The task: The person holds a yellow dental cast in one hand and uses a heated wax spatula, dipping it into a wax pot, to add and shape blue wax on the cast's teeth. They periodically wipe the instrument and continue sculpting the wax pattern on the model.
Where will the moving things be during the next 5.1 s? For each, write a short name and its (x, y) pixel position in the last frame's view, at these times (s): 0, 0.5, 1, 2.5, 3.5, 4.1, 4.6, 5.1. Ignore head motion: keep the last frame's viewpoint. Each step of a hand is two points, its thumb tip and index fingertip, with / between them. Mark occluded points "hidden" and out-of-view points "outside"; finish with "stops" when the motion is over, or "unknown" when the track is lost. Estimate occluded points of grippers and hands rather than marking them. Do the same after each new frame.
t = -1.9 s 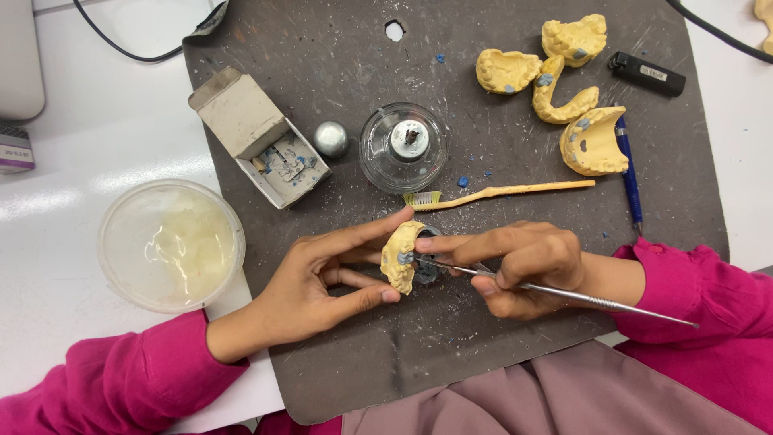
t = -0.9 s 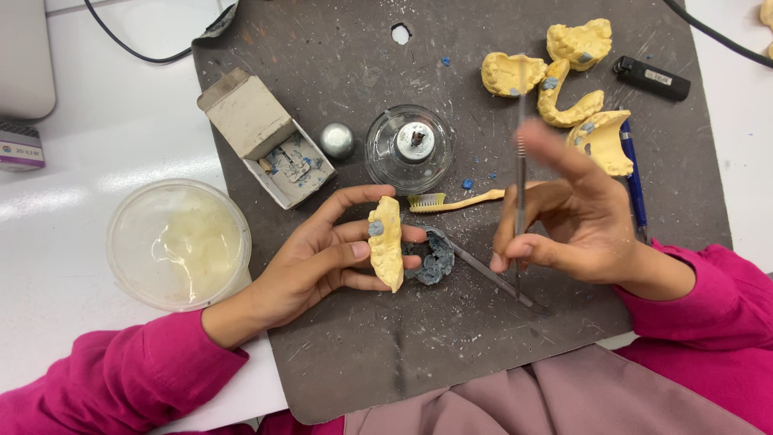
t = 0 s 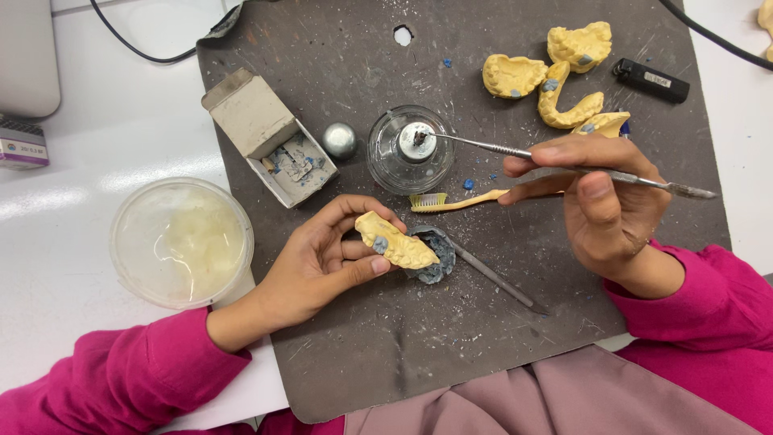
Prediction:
yellow dental cast with blue wax: (395, 243) (398, 244) (397, 227) (414, 250) stops
double-ended metal wax spatula: (572, 164) (563, 164) (562, 164) (525, 278) (523, 271) stops
left hand: (382, 261)/(388, 212) (377, 259)/(375, 217) (370, 239)/(383, 202) (381, 262)/(384, 238) stops
right hand: (597, 171)/(557, 148) (581, 171)/(546, 146) (579, 167)/(545, 147) (473, 278)/(496, 266) (471, 273)/(492, 263) stops

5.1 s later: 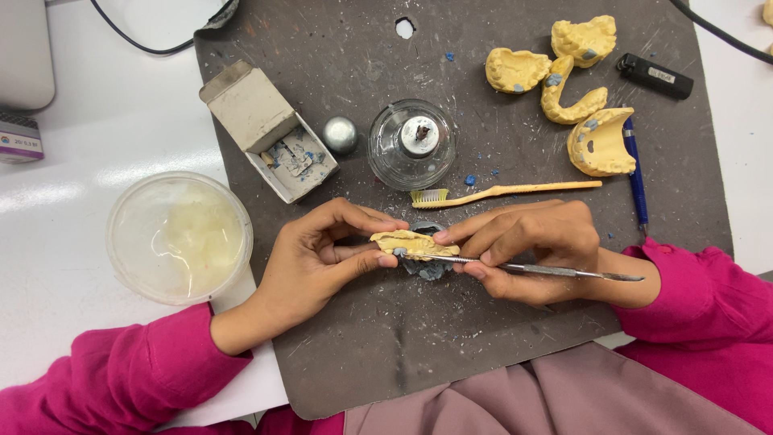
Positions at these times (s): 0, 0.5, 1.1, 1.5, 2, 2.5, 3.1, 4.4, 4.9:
right hand: (474, 268)/(494, 261) (470, 269)/(491, 260) (472, 271)/(492, 264) (472, 268)/(494, 260) (472, 271)/(490, 260) (473, 272)/(490, 262) (472, 271)/(494, 263) (474, 268)/(492, 262) (480, 250)/(502, 246)

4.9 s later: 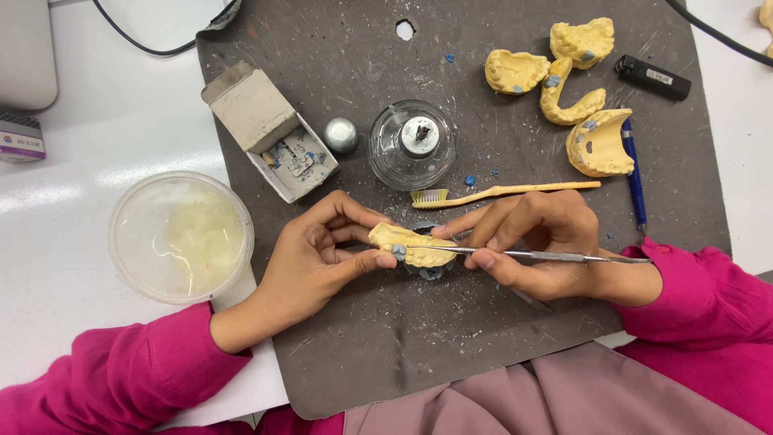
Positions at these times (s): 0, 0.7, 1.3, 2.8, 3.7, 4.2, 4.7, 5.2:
double-ended metal wax spatula: (527, 254) (526, 232) (511, 241) (520, 287) stops
right hand: (479, 250)/(502, 247) (495, 230)/(497, 211) (463, 259)/(467, 244) (459, 281)/(487, 270) stops

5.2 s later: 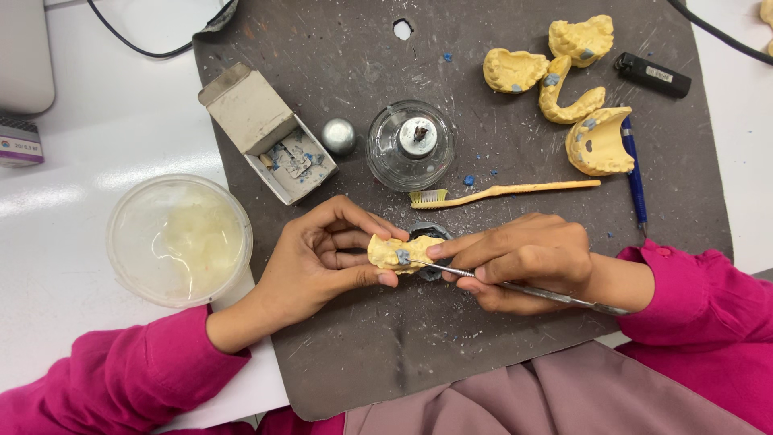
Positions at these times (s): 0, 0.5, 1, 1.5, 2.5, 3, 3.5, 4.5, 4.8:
yellow dental cast with blue wax: (403, 254) (403, 252) (404, 246) (403, 246) (403, 246) (399, 246) (381, 249) (365, 236) (375, 233)
double-ended metal wax spatula: (519, 286) (520, 283) (522, 284) (522, 283) (524, 284) (535, 270) (521, 222) (505, 173) (509, 182)
left hand: (385, 273)/(377, 235) (385, 269)/(378, 232) (385, 262)/(391, 219) (386, 264)/(391, 220) (386, 262)/(391, 219) (380, 244)/(399, 205) (365, 225)/(401, 210) (347, 203)/(394, 198) (350, 208)/(387, 197)
right hand: (461, 281)/(483, 270) (461, 277)/(483, 267) (465, 279)/(484, 269) (461, 279)/(481, 266) (466, 279)/(484, 266) (485, 259)/(504, 255) (487, 223)/(493, 203) (511, 220)/(501, 184) (541, 205)/(504, 208)

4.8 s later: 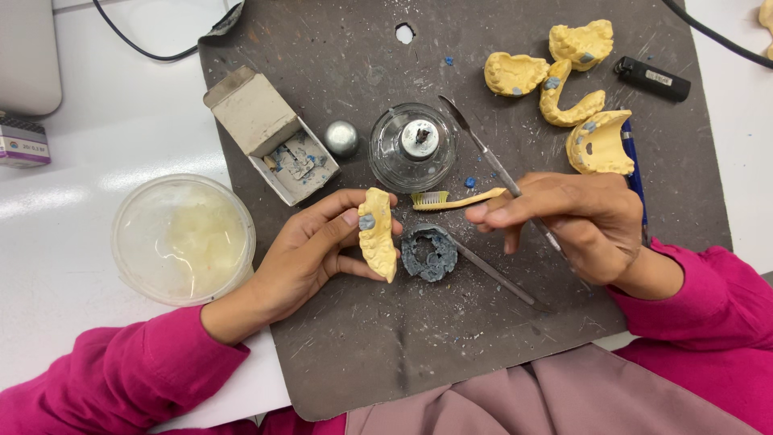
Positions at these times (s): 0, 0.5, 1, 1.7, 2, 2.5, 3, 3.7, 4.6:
yellow dental cast with blue wax: (377, 234) (387, 231) (403, 227) (403, 229) (398, 233) (391, 247) (402, 252) (409, 263) (407, 258)
double-ended metal wax spatula: (510, 184) (559, 169) (546, 182) (539, 181) (553, 153) (519, 161) (520, 153) (512, 147) (505, 141)
small blue wax pot: (429, 254) (429, 254) (429, 254) (429, 254) (429, 254) (429, 254) (436, 239) stops
left hand: (352, 209)/(389, 199) (356, 215)/(377, 197) (372, 242)/(386, 205) (373, 243)/(384, 209) (367, 233)/(387, 202) (365, 234)/(397, 205) (377, 246)/(404, 218) (391, 264)/(410, 232) (386, 252)/(408, 226)
right hand: (541, 207)/(505, 210) (602, 212)/(540, 198) (567, 189)/(561, 174) (564, 190)/(556, 168) (583, 158)/(559, 148) (541, 136)/(520, 158) (538, 135)/(518, 153) (528, 126)/(511, 145) (521, 122)/(500, 145)

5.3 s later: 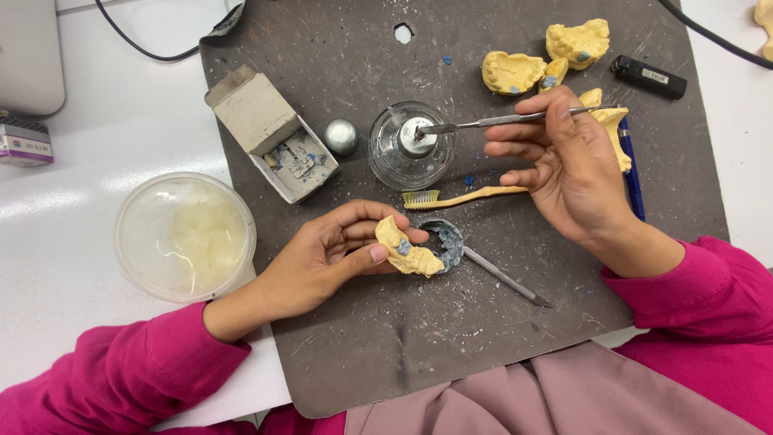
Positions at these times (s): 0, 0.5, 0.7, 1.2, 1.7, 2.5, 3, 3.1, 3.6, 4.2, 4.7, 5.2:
double-ended metal wax spatula: (519, 118) (507, 118) (524, 133) (509, 137) (513, 142) (552, 218) (551, 223) stops
yellow toothbrush: (498, 190) (498, 190) (498, 190) (498, 190) (492, 197) (472, 205) stops
left hand: (384, 247)/(403, 224) (384, 246)/(403, 224) (384, 246)/(403, 224) (386, 246)/(404, 222) (384, 246)/(403, 219) (390, 261)/(406, 226) stops
right hand: (566, 104)/(526, 112) (559, 101)/(519, 110) (562, 96)/(532, 127) (521, 114)/(503, 140) (539, 110)/(516, 136) (511, 225)/(529, 208) (502, 234)/(523, 214) (501, 234)/(521, 214) (499, 233)/(520, 212) (501, 228)/(522, 211) (500, 229)/(521, 210) (498, 234)/(515, 213)

